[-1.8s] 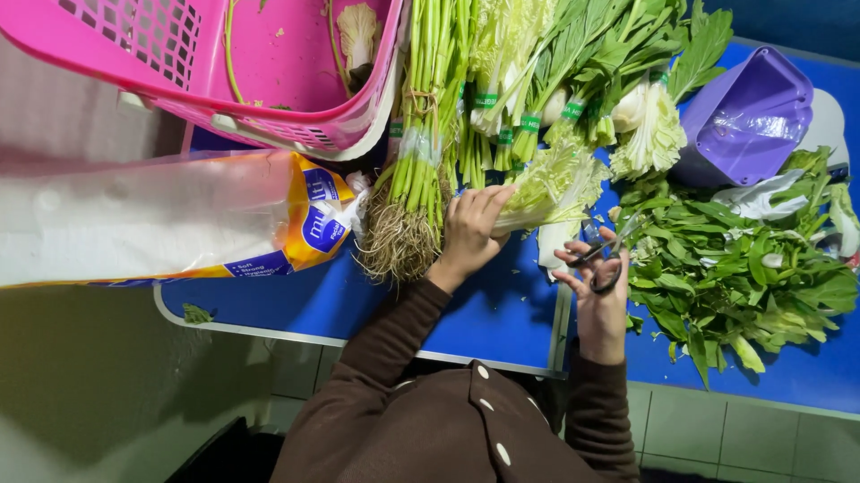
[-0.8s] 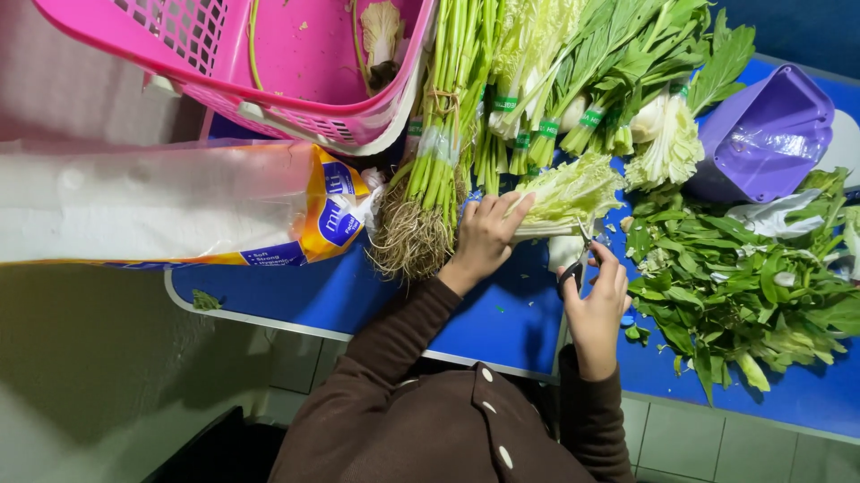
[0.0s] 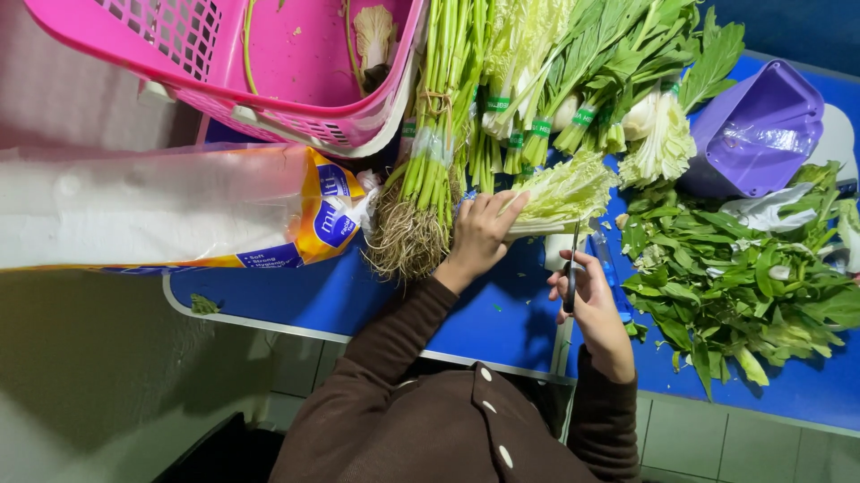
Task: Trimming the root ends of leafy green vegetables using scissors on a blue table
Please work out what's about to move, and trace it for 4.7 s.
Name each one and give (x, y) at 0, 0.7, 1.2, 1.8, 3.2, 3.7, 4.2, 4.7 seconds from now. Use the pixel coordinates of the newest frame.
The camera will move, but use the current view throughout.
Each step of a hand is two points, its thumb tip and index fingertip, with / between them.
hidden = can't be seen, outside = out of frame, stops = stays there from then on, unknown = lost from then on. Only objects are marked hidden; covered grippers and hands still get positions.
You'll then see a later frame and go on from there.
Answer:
black-handled scissors: (571, 266) (572, 264) (622, 242) (686, 236) (599, 256) (644, 255) (571, 276) (563, 270)
right hand: (558, 278)/(562, 251) (558, 275)/(564, 253) (589, 237)/(625, 228) (653, 229)/(686, 227) (579, 275)/(597, 253) (609, 261)/(650, 236) (550, 272)/(591, 262) (543, 268)/(584, 255)

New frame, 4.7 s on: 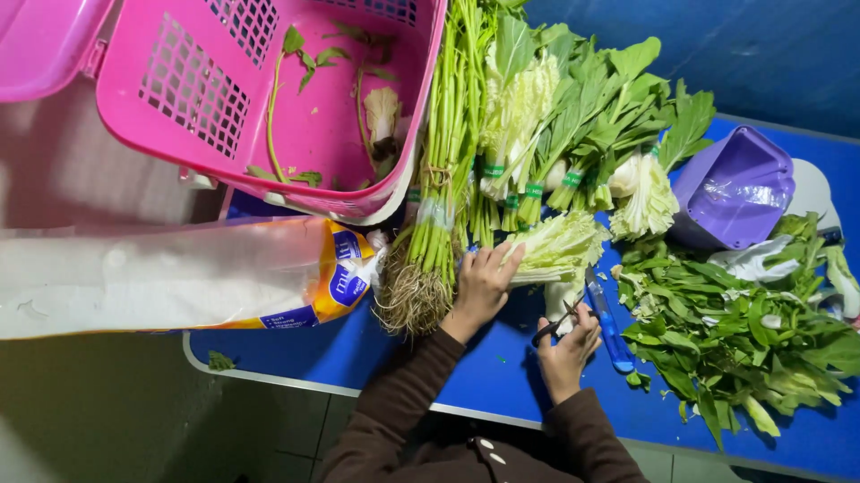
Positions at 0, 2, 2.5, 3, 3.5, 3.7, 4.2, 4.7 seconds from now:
black-handled scissors: (560, 321) (555, 426) (621, 283) (615, 292) (634, 283) (608, 296) (575, 324) (575, 317)
left hand: (499, 286)/(523, 247) (505, 278)/(519, 244) (517, 269)/(525, 257) (504, 267)/(526, 258) (513, 268)/(524, 258) (513, 271)/(525, 257) (530, 297)/(532, 265) (536, 289)/(536, 283)
right hand: (541, 319)/(579, 307) outside/(512, 449) (595, 296)/(630, 274) (607, 296)/(611, 276) (618, 285)/(646, 271) (590, 302)/(616, 284) (561, 333)/(582, 309) (563, 323)/(579, 301)

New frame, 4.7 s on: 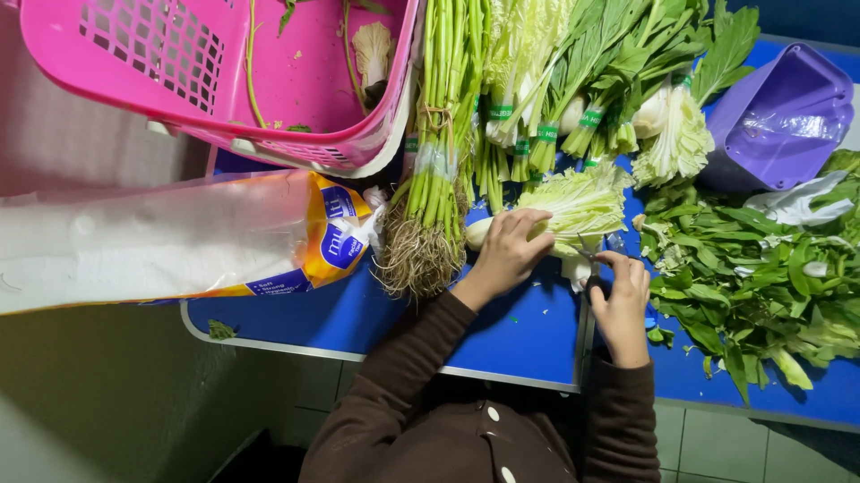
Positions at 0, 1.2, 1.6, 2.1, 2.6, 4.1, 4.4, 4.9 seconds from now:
black-handled scissors: (595, 275) (580, 272) (620, 269) (613, 265) (610, 263) (637, 242) stops
small napa cabbage head: (558, 216) (556, 216) (555, 216) (557, 215) (557, 240) stops
left hand: (552, 245)/(553, 239) (550, 239)/(544, 237) (549, 239)/(543, 237) (546, 239)/(544, 226) (546, 243)/(530, 225) (546, 243)/(529, 234) stops
right hand: (582, 282)/(600, 257) (565, 291)/(586, 261) (607, 266)/(630, 256) (597, 268)/(621, 249) (592, 284)/(619, 257) (642, 263)/(627, 237) (648, 252)/(634, 221) (642, 262)/(629, 232)

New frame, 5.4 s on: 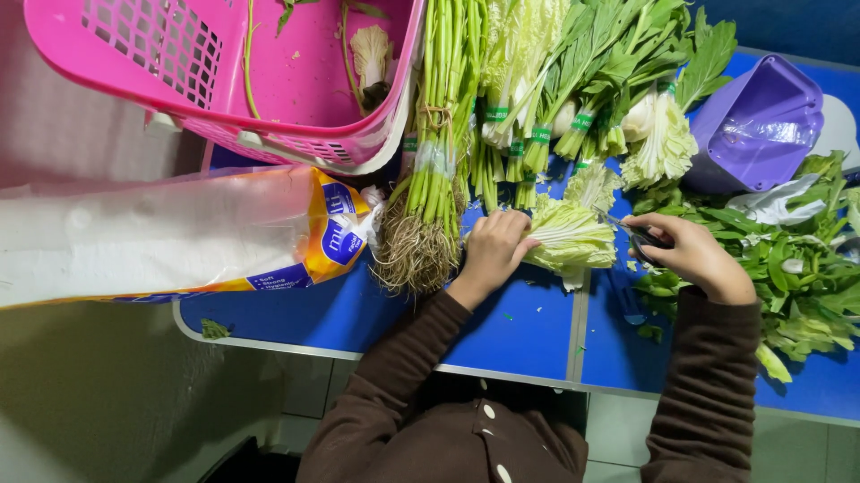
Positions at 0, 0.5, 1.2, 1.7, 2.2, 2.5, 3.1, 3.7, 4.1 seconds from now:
black-handled scissors: (629, 231) (622, 260) (614, 247) (619, 256) (613, 262) (659, 242) (665, 282) (659, 307) (592, 271)
left hand: (541, 242)/(524, 232) (540, 242)/(525, 233) (539, 242)/(524, 232) (539, 242)/(523, 233) (535, 243)/(525, 230) (538, 243)/(526, 229) (507, 271)/(508, 221) (515, 266)/(516, 238) (514, 273)/(512, 238)
right hand: (639, 250)/(625, 228) (628, 279)/(608, 251) (613, 243)/(604, 235) (620, 260)/(608, 247) (610, 268)/(602, 248) (675, 235)/(668, 221) (644, 288)/(665, 257) (612, 301)/(646, 273) (590, 294)/(615, 266)

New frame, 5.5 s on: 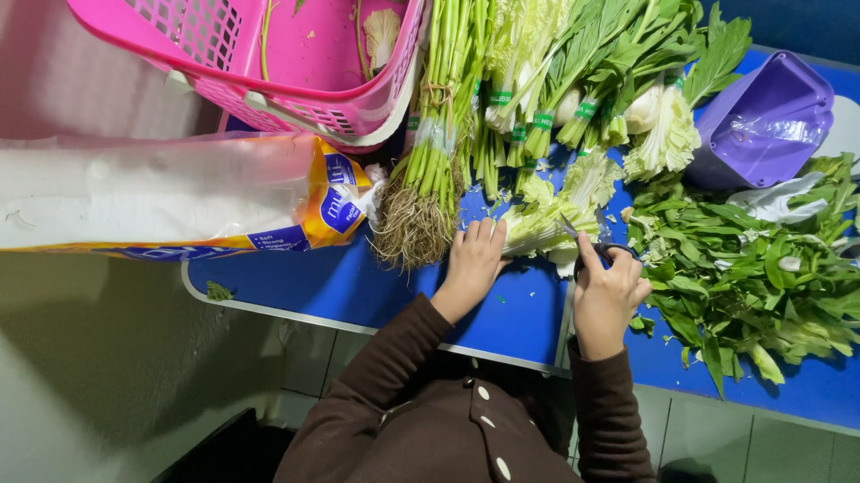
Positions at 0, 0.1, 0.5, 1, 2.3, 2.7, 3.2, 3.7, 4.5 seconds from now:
black-handled scissors: (590, 246) (591, 245) (585, 250) (603, 259) (608, 288) (615, 286) (590, 273) stops
small napa cabbage head: (535, 225) (535, 226) (535, 226) (536, 231) (541, 250) stops
left hand: (505, 264)/(501, 221) (505, 264)/(500, 223) (504, 264)/(501, 221) (516, 266)/(507, 224) (542, 257)/(531, 226) (570, 238)/(560, 227) (555, 246)/(547, 241) stops
right hand: (590, 270)/(583, 239) (589, 270)/(583, 237) (582, 278)/(588, 242) (598, 279)/(614, 247) (596, 309)/(618, 281) (603, 305)/(626, 278) (578, 299)/(599, 265) (577, 296)/(595, 264) (581, 290)/(590, 262)

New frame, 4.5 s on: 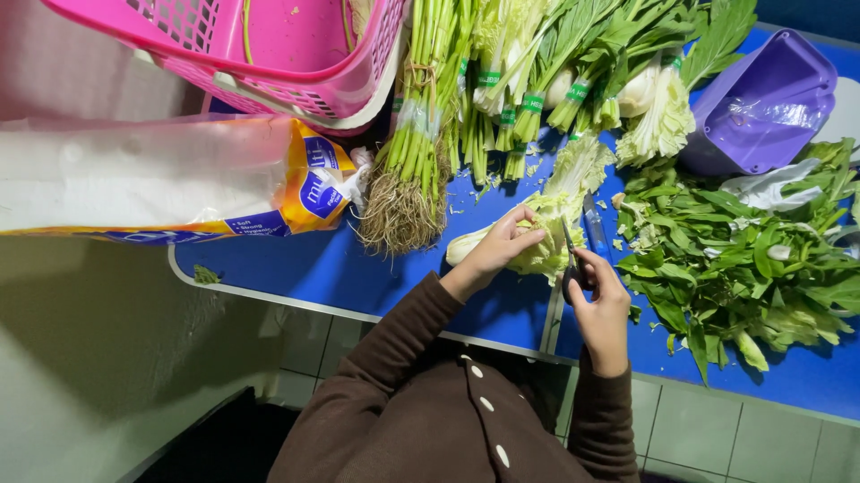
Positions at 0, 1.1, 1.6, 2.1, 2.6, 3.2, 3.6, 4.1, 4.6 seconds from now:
black-handled scissors: (571, 259) (689, 289) (539, 296) (539, 285) (524, 277) (521, 271) (520, 269) (532, 260) (537, 249)
left hand: (542, 234)/(539, 228) (493, 258)/(485, 231) (496, 276)/(503, 244) (515, 247)/(512, 239) (503, 236)/(506, 230) (505, 240)/(501, 212) (504, 240)/(496, 208) (504, 241)/(500, 211) (471, 231)/(485, 213)
right hand: (564, 277)/(574, 249) (685, 289)/(687, 279) (522, 317)/(538, 286) (520, 306)/(541, 278) (511, 301)/(528, 274) (502, 291)/(521, 263) (503, 288)/(522, 263) (513, 281)/(534, 256) (523, 263)/(538, 240)

